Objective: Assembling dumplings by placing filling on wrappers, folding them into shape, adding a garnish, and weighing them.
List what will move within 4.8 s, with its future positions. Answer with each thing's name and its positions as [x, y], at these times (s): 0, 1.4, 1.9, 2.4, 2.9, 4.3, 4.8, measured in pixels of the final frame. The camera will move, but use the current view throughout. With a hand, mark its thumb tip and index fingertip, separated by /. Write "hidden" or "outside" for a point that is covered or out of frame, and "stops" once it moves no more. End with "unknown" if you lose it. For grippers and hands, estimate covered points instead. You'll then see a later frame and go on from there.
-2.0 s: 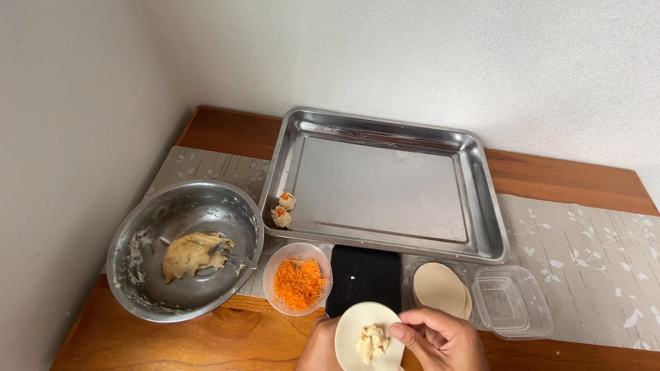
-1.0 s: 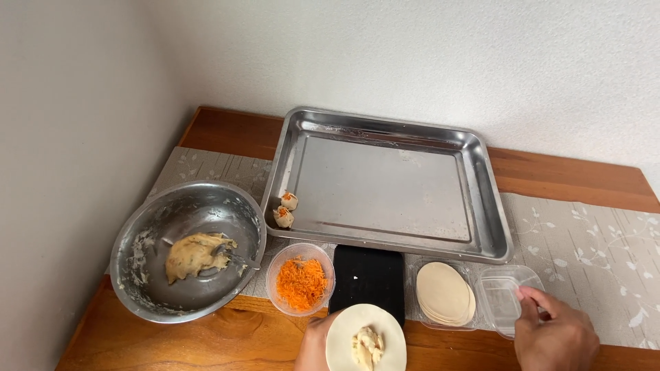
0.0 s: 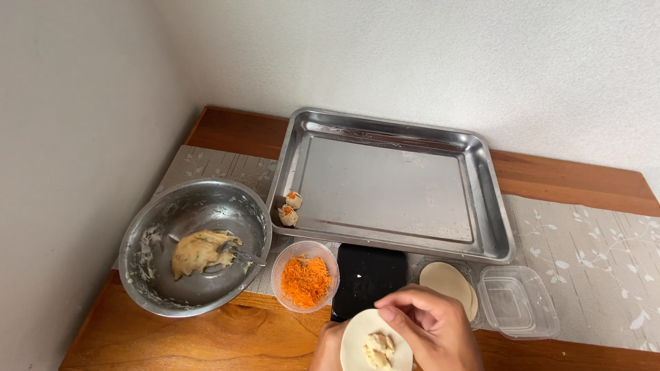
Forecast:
dumpling wrapper with filling: [376, 346] [377, 335] [366, 328] [371, 330] [370, 348] [368, 348] [367, 342]
left hand: [375, 347]/[366, 333] [416, 356]/[370, 332] [404, 350]/[368, 326] [393, 330]/[372, 292] [385, 350]/[388, 297] [399, 362]/[410, 311] [393, 341]/[401, 303]
right hand: [381, 314]/[378, 313] [406, 315]/[400, 324] [398, 325]/[394, 317] [406, 314]/[390, 306] [386, 333]/[381, 352] [393, 342]/[391, 335] [386, 356]/[391, 332]

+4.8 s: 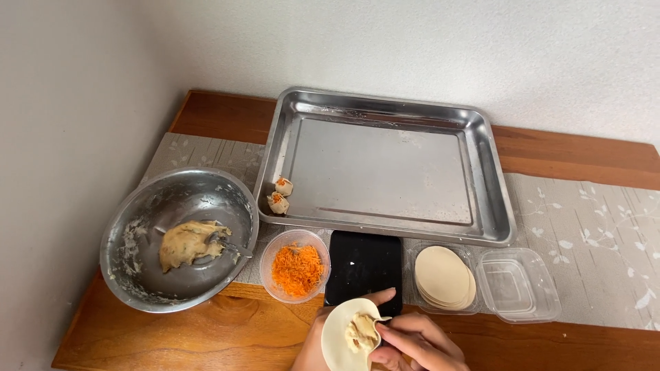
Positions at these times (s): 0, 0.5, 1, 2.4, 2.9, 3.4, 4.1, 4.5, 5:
dumpling wrapper with filling: [354, 335] [359, 348] [345, 335] [349, 344] [355, 351] [346, 345] [349, 340] [353, 352] [352, 354]
left hand: [381, 333]/[390, 293] [386, 350]/[395, 299] [374, 338]/[376, 281] [372, 334]/[370, 276] [388, 364]/[394, 308] [369, 346]/[378, 290] [373, 343]/[367, 273] outside/[388, 289] [389, 367]/[396, 298]
right hand: [373, 350]/[378, 325] [390, 327]/[383, 342] [372, 345]/[374, 324] [366, 340]/[367, 332] [378, 334]/[366, 335] [363, 347]/[364, 334] [373, 348]/[374, 332] [367, 357]/[371, 343] [367, 355]/[369, 335]

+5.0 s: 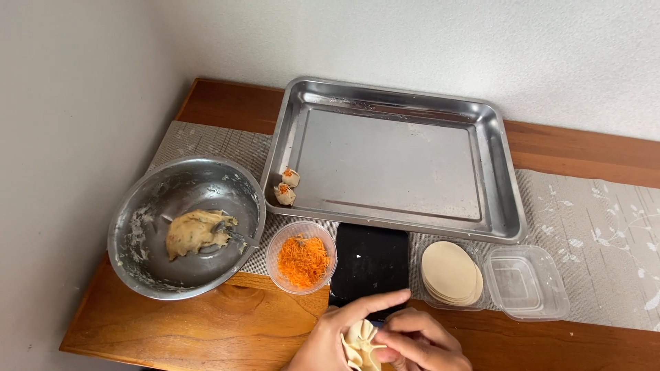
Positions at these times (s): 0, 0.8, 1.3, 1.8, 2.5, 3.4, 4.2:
dumpling wrapper with filling: [361, 346] [366, 354] [362, 343] [358, 360] [354, 344] [342, 330] [356, 320]
left hand: [400, 361]/[406, 292] [405, 370]/[416, 304] [396, 360]/[399, 292] outside/[412, 308] [378, 363]/[399, 291] [391, 345]/[383, 319] [395, 362]/[389, 297]
right hand: [375, 348]/[378, 328] [387, 344]/[385, 356] [383, 355]/[379, 334] [376, 362]/[371, 365] [364, 351]/[369, 339] [394, 320]/[391, 305] [495, 283]/[502, 273]

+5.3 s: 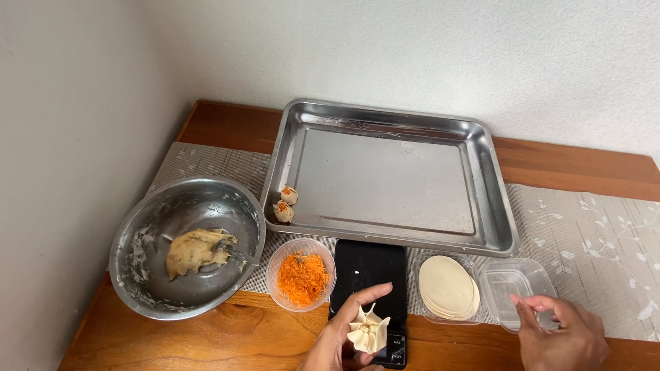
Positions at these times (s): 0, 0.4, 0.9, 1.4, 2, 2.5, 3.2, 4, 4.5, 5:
dumpling wrapper with filling: [368, 331] [369, 328] [382, 344] [376, 330] [390, 352] [380, 350] [373, 356] [368, 348] [377, 347] [378, 353]
left hand: [380, 349]/[390, 285] [377, 345]/[382, 279] [391, 351]/[396, 294] [386, 351]/[381, 282] [404, 358]/[395, 306] [391, 368]/[404, 299] outside/[416, 310] outside/[403, 299] [400, 366]/[405, 297] [404, 361]/[404, 298]
right hand: [515, 292]/[527, 302] [485, 334]/[487, 308] [393, 354]/[401, 335] [395, 363]/[404, 343] [406, 361]/[409, 356] [404, 369]/[403, 351] outside/[394, 352] [529, 298]/[527, 290] [396, 370]/[394, 350] [393, 368]/[389, 353]

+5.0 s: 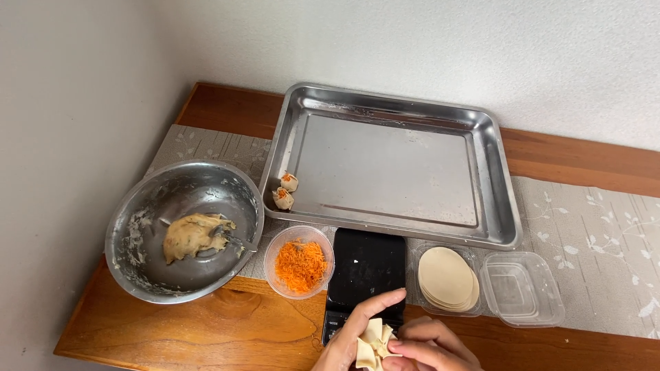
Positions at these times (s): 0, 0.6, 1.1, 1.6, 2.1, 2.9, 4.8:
dumpling wrapper with filling: [375, 345] [371, 348] [378, 357] [374, 343] [365, 355] [372, 340] hidden
left hand: [402, 354]/[404, 290] [400, 369]/[410, 295] [398, 370]/[410, 303] [388, 346]/[383, 279] [394, 362]/[398, 283] [396, 354]/[375, 270] unknown
right hand: [390, 360]/[387, 345] outside/[395, 352] [396, 368]/[394, 360] [386, 353]/[389, 337] [391, 366]/[392, 359] [385, 362]/[391, 349] [413, 338]/[407, 331]

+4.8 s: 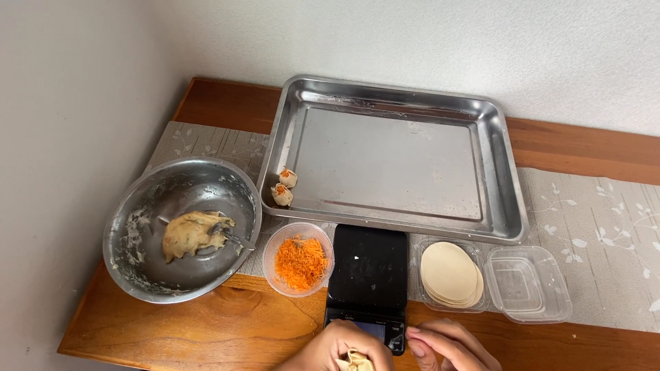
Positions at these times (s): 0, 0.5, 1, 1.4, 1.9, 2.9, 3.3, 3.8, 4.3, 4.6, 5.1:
dumpling wrapper with filling: hidden [357, 361] [364, 348] [344, 342] [332, 352] [364, 352] [371, 342] [374, 343] [370, 354] [364, 351] [364, 344]
right hand: [413, 336]/[408, 329] [419, 336]/[413, 331] [422, 337]/[415, 332] [434, 333]/[423, 328] [437, 328]/[428, 325] [387, 364]/[378, 336] [376, 354]/[371, 327] [370, 360]/[370, 323] [360, 367]/[351, 331] [357, 363]/[352, 331] [356, 353]/[355, 322]

